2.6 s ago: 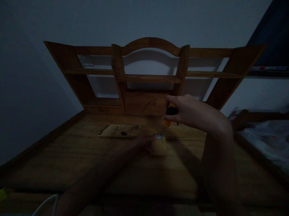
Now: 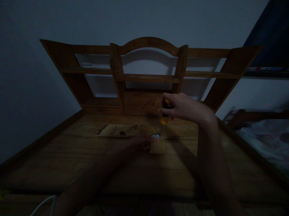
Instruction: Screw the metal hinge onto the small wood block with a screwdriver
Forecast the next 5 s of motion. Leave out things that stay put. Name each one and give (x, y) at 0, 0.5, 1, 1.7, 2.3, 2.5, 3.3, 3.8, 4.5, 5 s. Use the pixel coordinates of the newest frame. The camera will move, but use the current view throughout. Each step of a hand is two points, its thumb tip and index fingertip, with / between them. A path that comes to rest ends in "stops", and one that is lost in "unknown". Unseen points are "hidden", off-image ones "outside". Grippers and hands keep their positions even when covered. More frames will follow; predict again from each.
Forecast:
left hand: (157, 138)/(155, 144) (158, 141)/(154, 144) (157, 140)/(155, 146) (155, 149)/(157, 146) stops
right hand: (160, 110)/(163, 106) (161, 107)/(164, 103) (163, 108)/(162, 102) (163, 106)/(159, 103) (156, 105)/(161, 103) (158, 106)/(158, 104) (159, 103)/(160, 101) stops

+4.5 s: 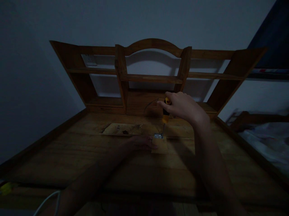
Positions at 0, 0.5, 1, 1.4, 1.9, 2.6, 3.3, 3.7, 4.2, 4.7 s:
right hand: (161, 103)/(166, 102) (162, 103)/(164, 102) (163, 104)/(164, 104) (163, 103)/(166, 102) (167, 105)/(166, 105) (163, 108)/(167, 104) (162, 106)/(166, 101) (162, 109)/(166, 104) (161, 109)/(162, 105) (160, 106)/(164, 104)

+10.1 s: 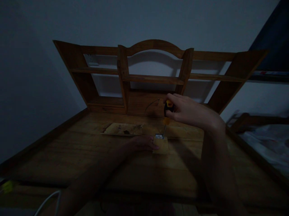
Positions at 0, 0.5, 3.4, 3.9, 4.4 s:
right hand: (165, 111)/(166, 105) (162, 113)/(166, 106) (172, 110)/(169, 105) (168, 106)/(170, 104) (163, 109)/(172, 103)

